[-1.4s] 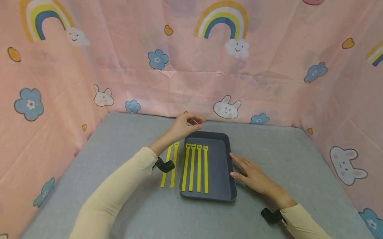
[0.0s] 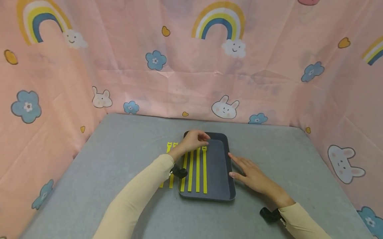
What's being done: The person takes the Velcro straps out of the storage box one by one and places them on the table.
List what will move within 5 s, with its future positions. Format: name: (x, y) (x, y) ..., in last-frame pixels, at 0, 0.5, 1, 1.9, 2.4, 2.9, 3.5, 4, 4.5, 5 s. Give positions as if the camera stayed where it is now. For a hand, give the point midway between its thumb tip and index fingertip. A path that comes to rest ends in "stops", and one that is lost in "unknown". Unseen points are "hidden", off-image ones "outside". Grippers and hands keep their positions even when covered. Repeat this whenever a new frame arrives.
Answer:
yellow Velcro strap: (205, 170) (205, 170) (205, 170) (208, 171) (212, 172) (212, 172) (212, 172) (212, 172) (214, 172) (216, 172)
left hand: (214, 141) (214, 143) (217, 145) (219, 150) (221, 149) (218, 146) (218, 148) stops

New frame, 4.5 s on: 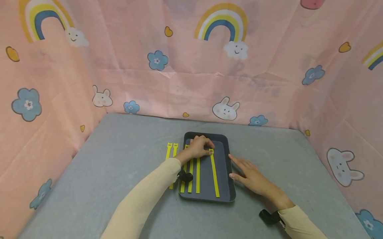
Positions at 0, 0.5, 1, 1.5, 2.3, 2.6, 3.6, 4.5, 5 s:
yellow Velcro strap: (214, 173) (216, 173) (215, 173) (217, 173) (215, 173) (215, 173) (218, 166) (217, 162) (219, 156)
left hand: (218, 150) (219, 151) (219, 151) (220, 151) (222, 152) (222, 151) (224, 143) (225, 138) (227, 133)

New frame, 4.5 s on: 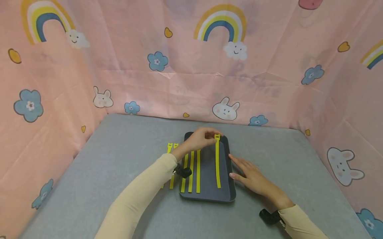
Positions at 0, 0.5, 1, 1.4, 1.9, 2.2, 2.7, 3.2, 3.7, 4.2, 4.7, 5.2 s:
yellow Velcro strap: (217, 162) (219, 156) (218, 152) (210, 148) (191, 145) (178, 148) (161, 157) (156, 163) (159, 166) stops
left hand: (225, 138) (227, 133) (226, 125) (217, 120) (197, 118) (185, 119) (172, 129) (169, 138) (171, 141) stops

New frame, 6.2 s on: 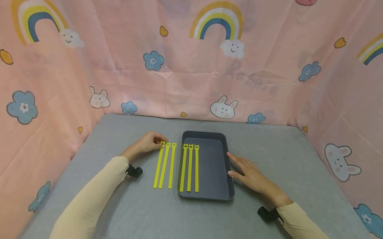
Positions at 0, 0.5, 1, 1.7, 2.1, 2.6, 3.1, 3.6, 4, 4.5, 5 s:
yellow Velcro strap: (159, 165) (159, 166) (160, 153) stops
yellow Velcro strap: (197, 169) (197, 169) (197, 169) (197, 169) (197, 169) (197, 169) (197, 169) (201, 170) (204, 171) stops
left hand: (171, 143) (171, 143) (171, 141) (189, 133) (203, 134) (212, 137) (212, 143) (214, 148) (218, 149) (218, 144) (215, 147)

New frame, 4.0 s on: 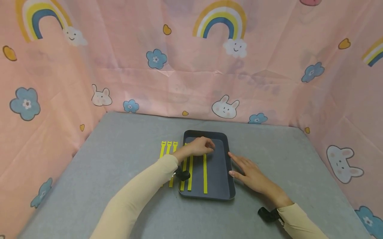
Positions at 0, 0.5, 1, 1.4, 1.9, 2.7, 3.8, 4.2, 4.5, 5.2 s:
yellow Velcro strap: (205, 170) (205, 170) (206, 170) (206, 170) (210, 170) (211, 170) (212, 170) stops

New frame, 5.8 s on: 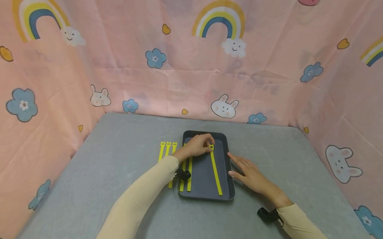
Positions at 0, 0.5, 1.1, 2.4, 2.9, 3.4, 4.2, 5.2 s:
yellow Velcro strap: (215, 170) (219, 170) (216, 166) (208, 147) (201, 142) (182, 139) (163, 138) (149, 156)
left hand: (219, 147) (220, 146) (219, 141) (216, 126) (208, 119) (190, 116) (170, 115) (158, 133)

